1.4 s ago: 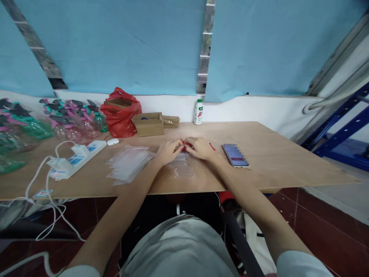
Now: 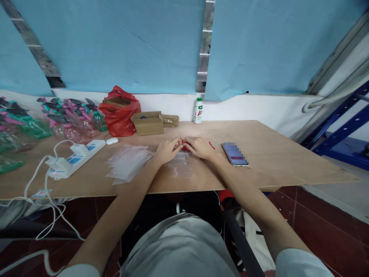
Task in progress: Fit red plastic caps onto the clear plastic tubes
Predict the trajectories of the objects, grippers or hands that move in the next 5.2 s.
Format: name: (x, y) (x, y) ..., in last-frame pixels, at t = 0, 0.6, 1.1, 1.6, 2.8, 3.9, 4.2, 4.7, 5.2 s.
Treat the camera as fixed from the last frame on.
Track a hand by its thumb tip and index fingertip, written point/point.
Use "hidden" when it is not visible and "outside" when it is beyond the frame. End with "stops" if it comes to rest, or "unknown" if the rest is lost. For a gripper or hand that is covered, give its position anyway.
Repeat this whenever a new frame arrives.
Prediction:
clear plastic tube: hidden hidden hidden hidden hidden hidden hidden (178, 145) (183, 139)
left hand: (182, 145)/(182, 145) (183, 143)/(187, 146) (183, 144)/(183, 145) (183, 140)/(185, 144) (182, 150)/(183, 152) (179, 145)/(179, 149) (179, 144)/(179, 148) (180, 144)/(179, 147) (181, 142)/(182, 138)
right hand: (184, 144)/(184, 145) (187, 138)/(190, 147) (186, 141)/(189, 147) (187, 136)/(186, 141) (197, 138)/(199, 141) (193, 147)/(193, 146) (194, 148)/(191, 145) (195, 145)/(192, 144) (191, 138)/(188, 138)

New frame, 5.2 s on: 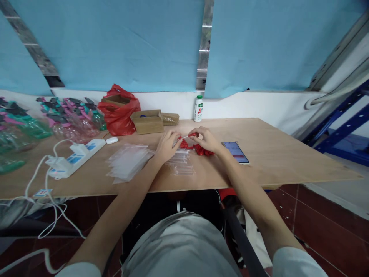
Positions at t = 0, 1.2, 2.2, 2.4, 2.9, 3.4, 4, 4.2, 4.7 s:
small red plastic cap: hidden hidden hidden hidden hidden (191, 135) (212, 123) (206, 131) (202, 138)
left hand: (181, 140)/(182, 136) (182, 144)/(183, 146) (182, 144)/(184, 144) (183, 144)/(184, 145) (182, 143)/(183, 144) (183, 141)/(184, 142) (180, 141)/(181, 141) (183, 144)/(183, 145) (183, 148)/(182, 150)
right hand: (191, 137)/(188, 137) (185, 144)/(184, 144) (185, 144)/(185, 144) (185, 145)/(186, 146) (186, 143)/(185, 145) (189, 134)/(193, 142) (208, 123)/(206, 123) (202, 132)/(201, 131) (199, 140)/(200, 141)

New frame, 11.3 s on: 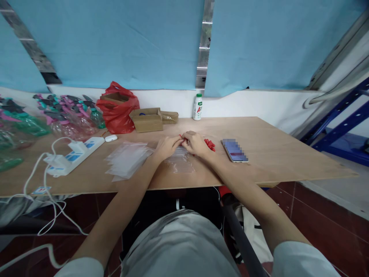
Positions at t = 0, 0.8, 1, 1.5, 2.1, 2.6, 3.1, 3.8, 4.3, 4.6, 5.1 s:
small red plastic cap: hidden hidden hidden hidden hidden hidden (187, 137) (215, 116) (195, 137) (194, 139) hidden
left hand: (182, 140)/(182, 142) (181, 141)/(182, 143) (181, 142)/(182, 143) (180, 141)/(180, 141) (181, 141)/(181, 143) (182, 141)/(182, 143) (182, 140)/(184, 143) (173, 134)/(174, 140) (182, 146)/(182, 147) (181, 144)/(181, 146) (177, 143)/(178, 144)
right hand: (184, 141)/(182, 142) (184, 142)/(183, 142) (184, 142)/(183, 143) (185, 141)/(181, 141) (184, 142)/(181, 141) (186, 140)/(182, 142) (192, 138)/(185, 141) (212, 121)/(206, 115) (193, 140)/(192, 139) (192, 141)/(194, 142) (186, 143)/(186, 141)

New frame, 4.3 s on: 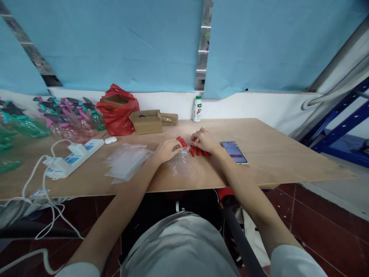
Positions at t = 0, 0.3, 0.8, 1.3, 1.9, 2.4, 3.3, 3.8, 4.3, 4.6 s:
right hand: (192, 142)/(192, 141) (192, 143)/(193, 144) (186, 145)/(185, 143) (186, 142)/(184, 141) (182, 143)/(182, 143) (183, 143)/(182, 144) (183, 144)/(182, 144) (187, 142)/(183, 143) (183, 143)/(181, 141) (184, 143)/(181, 141)

